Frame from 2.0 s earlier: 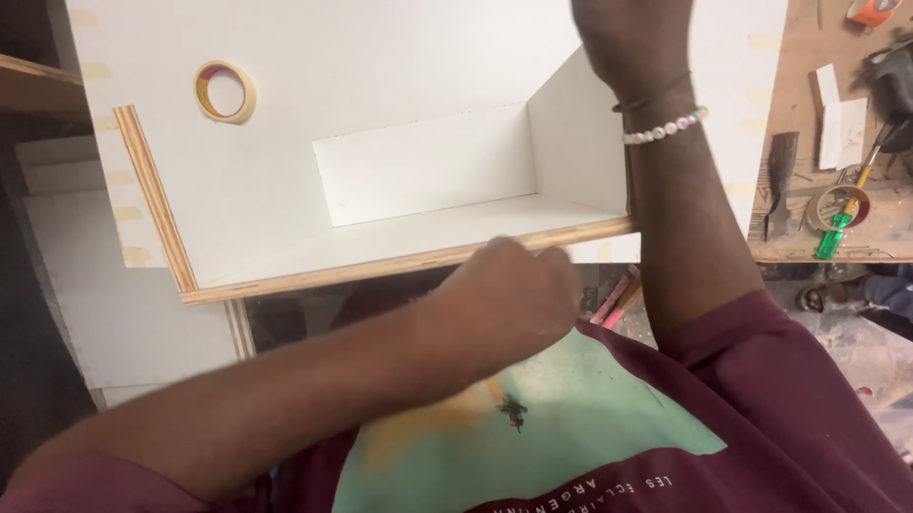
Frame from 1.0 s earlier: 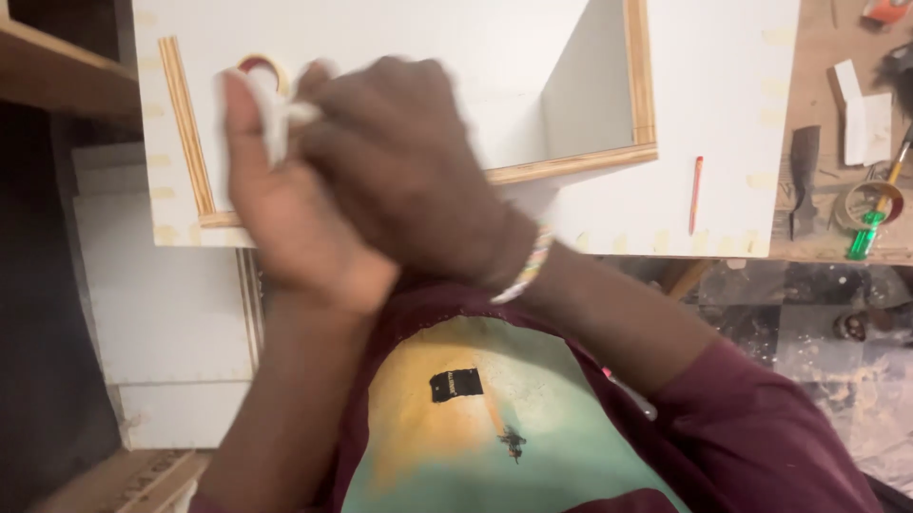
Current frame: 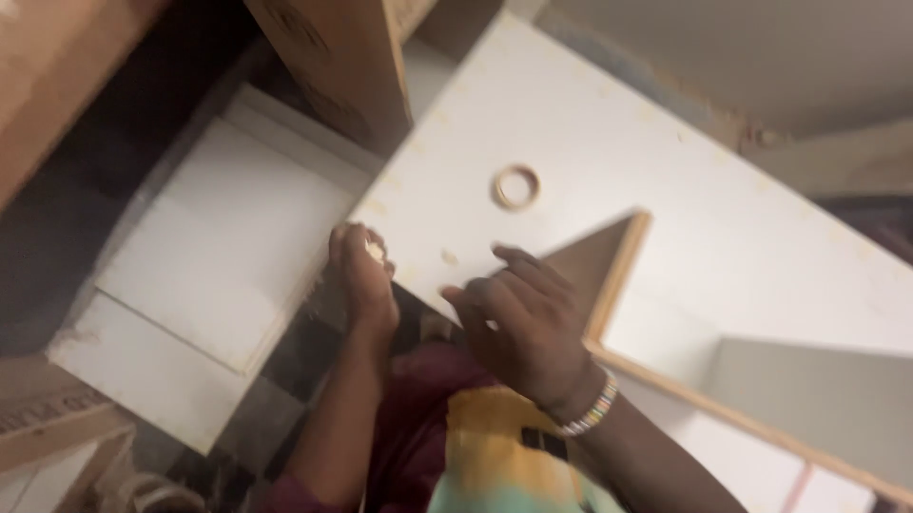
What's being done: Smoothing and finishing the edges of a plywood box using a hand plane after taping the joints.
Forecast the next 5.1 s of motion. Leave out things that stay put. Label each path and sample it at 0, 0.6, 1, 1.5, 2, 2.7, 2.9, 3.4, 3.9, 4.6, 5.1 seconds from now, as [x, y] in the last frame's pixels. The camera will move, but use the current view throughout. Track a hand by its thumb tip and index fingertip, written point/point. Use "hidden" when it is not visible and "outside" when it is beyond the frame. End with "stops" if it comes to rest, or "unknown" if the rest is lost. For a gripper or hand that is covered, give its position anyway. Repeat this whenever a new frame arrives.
plywood box with white lining: [728, 370] [728, 370] [728, 370] [728, 370] [728, 370] [728, 370] [728, 370] [728, 370] [789, 411] [758, 323] [911, 375]
metal hand plane with red knob: hidden hidden hidden hidden outside [610, 68] outside outside outside outside outside
crumpled wad of masking tape: [375, 251] [321, 212] hidden hidden hidden hidden hidden hidden hidden hidden hidden
left hand: [365, 229]/[376, 232] [313, 194]/[304, 194] [387, 133]/[378, 130] outside outside [581, 70]/[579, 66] [798, 257]/[798, 249] [751, 294]/[738, 217] [613, 234]/[603, 256] [554, 254]/[566, 275] [767, 484]/[786, 390]
right hand: [452, 292]/[471, 302] [516, 220]/[521, 203] [581, 226]/[616, 180] [595, 227]/[632, 204] [620, 280]/[645, 290] [727, 248]/[786, 220] outside/[910, 218] outside outside outside/[889, 492] outside

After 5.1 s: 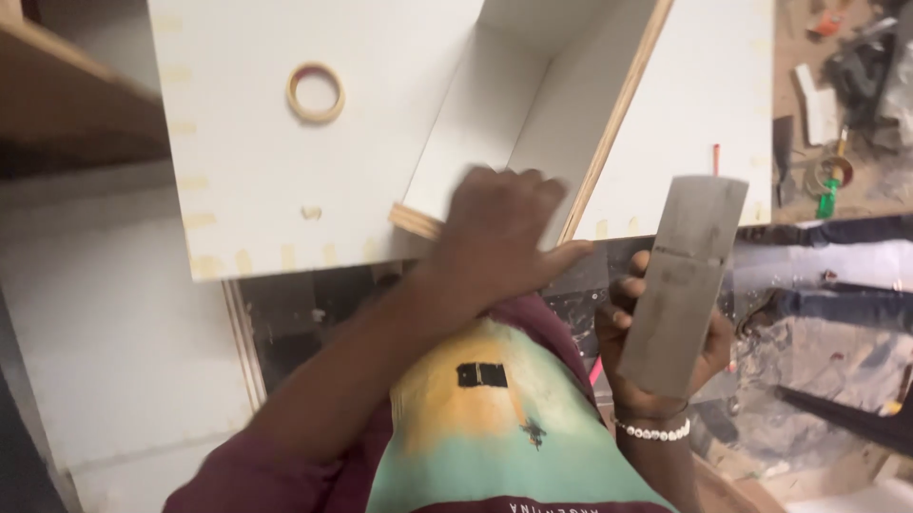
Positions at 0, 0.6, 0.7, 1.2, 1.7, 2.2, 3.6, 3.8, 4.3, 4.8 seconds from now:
plywood box with white lining: [549, 121] [623, 41] [623, 86] [623, 86] [623, 86] [623, 86] [451, 190] [436, 192] [375, 203] [369, 200]
metal hand plane with red knob: [685, 282] [685, 328] [691, 311] [717, 242] [631, 182] [622, 181] [545, 338] [545, 338] [574, 250] [594, 394]
left hand: [578, 249]/[558, 164] [630, 200]/[641, 104] [632, 176]/[639, 80] [596, 75]/outside [520, 191]/[522, 101] [415, 266]/[314, 249] outside unknown
right hand: [724, 309]/[670, 262] [740, 362]/[668, 285] [741, 340]/[689, 276] [728, 245]/[667, 209] [610, 191]/[614, 191] [610, 166]/[638, 148] [582, 320]/[576, 289] [612, 258]/[624, 239] [582, 243]/[600, 222] [795, 278]/[704, 225]

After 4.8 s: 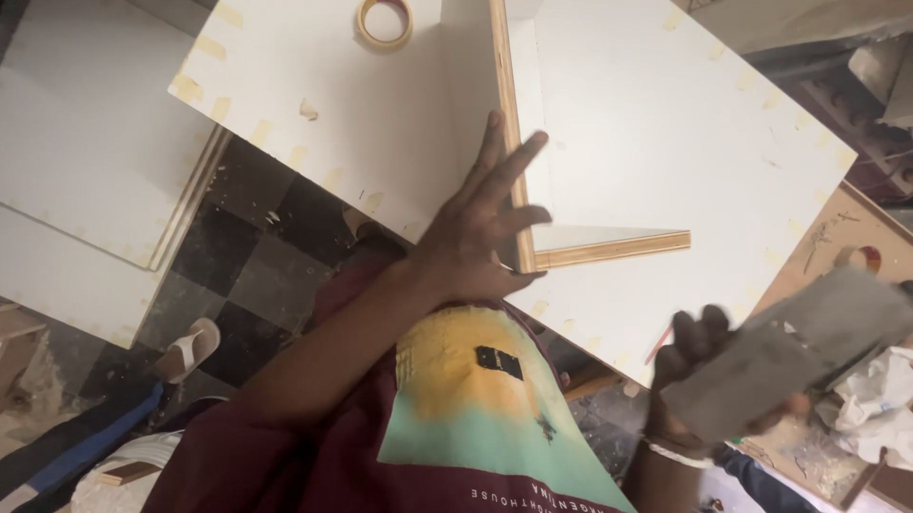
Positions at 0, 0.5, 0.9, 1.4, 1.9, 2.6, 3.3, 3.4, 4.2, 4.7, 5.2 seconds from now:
plywood box with white lining: [516, 121] [497, 121] [496, 90] [501, 88] [487, 86] [492, 90] [507, 86] [505, 102] [505, 88] [505, 95] [484, 99]
metal hand plane with red knob: [785, 353] [253, 156] outside [233, 27] outside outside outside [286, 45] outside outside outside
left hand: [537, 270]/[541, 211] [536, 244]/[486, 147] [530, 239]/[491, 145] [531, 236]/[487, 140] [528, 249]/[492, 146] [536, 236]/[489, 139] [529, 241]/[496, 141] [533, 235]/[491, 139] [530, 243]/[492, 136] [523, 248]/[493, 136] [521, 239]/[492, 135]
right hand: [795, 407]/[746, 327] [588, 283]/[600, 267] [492, 255]/[502, 236] [487, 288]/[501, 274] [500, 157]/[522, 144] [494, 230]/[510, 217] [509, 216]/[521, 211] [501, 285]/[511, 274] [501, 236]/[516, 226] [512, 257]/[527, 253] [495, 105]/[519, 103]

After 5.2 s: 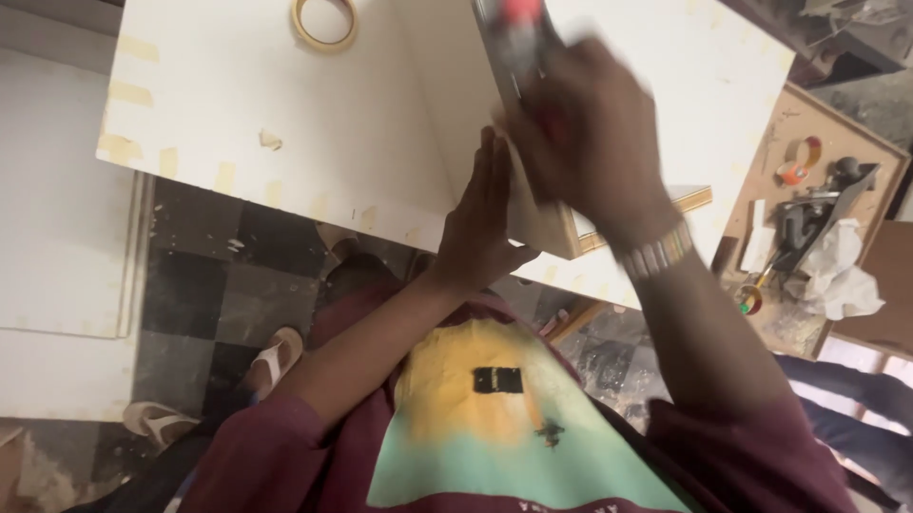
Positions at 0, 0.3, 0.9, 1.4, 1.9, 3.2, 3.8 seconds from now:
plywood box with white lining: [478, 100] [500, 91] [516, 32] [487, 77] [477, 31] [477, 75] [495, 104]
metal hand plane with red knob: [525, 57] [575, 270] [566, 233] outside [478, 74] [526, 111] outside
left hand: [543, 239]/[497, 141] [546, 251]/[496, 150] outside outside outside outside outside
right hand: [508, 126]/[536, 120] [552, 298]/[567, 281] [543, 275]/[558, 252] outside [465, 124]/[479, 109] [510, 173]/[524, 149] outside

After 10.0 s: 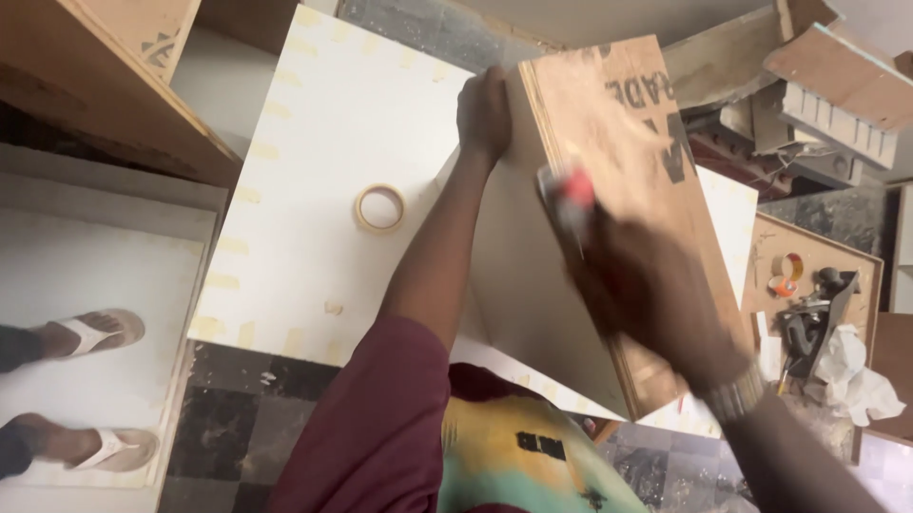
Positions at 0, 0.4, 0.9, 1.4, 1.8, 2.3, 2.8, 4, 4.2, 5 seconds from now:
plywood box with white lining: [599, 242] [589, 238] [604, 217] [589, 246] [586, 241] [607, 219] [592, 235] [675, 247] [685, 256] [610, 225]
metal hand plane with red knob: [582, 235] [513, 64] [611, 301] [530, 103] [520, 117] [600, 284] [506, 6] [827, 475] [782, 476] [697, 305]
left hand: [497, 73]/[502, 91] [497, 81]/[502, 82] [498, 72]/[506, 86] [503, 83]/[505, 91] [501, 79]/[493, 66] [492, 79]/[503, 91] [495, 74]/[498, 84] [644, 422]/[673, 352] [636, 387]/[680, 350] [582, 350]/[551, 296]
right hand: [577, 274]/[598, 263] [496, 71]/[531, 70] [597, 336]/[613, 312] [527, 135]/[550, 120] [512, 152]/[536, 147] [595, 333]/[605, 298] [493, 27]/[522, 25] outside/[815, 447] outside/[768, 440] [714, 322]/[689, 283]

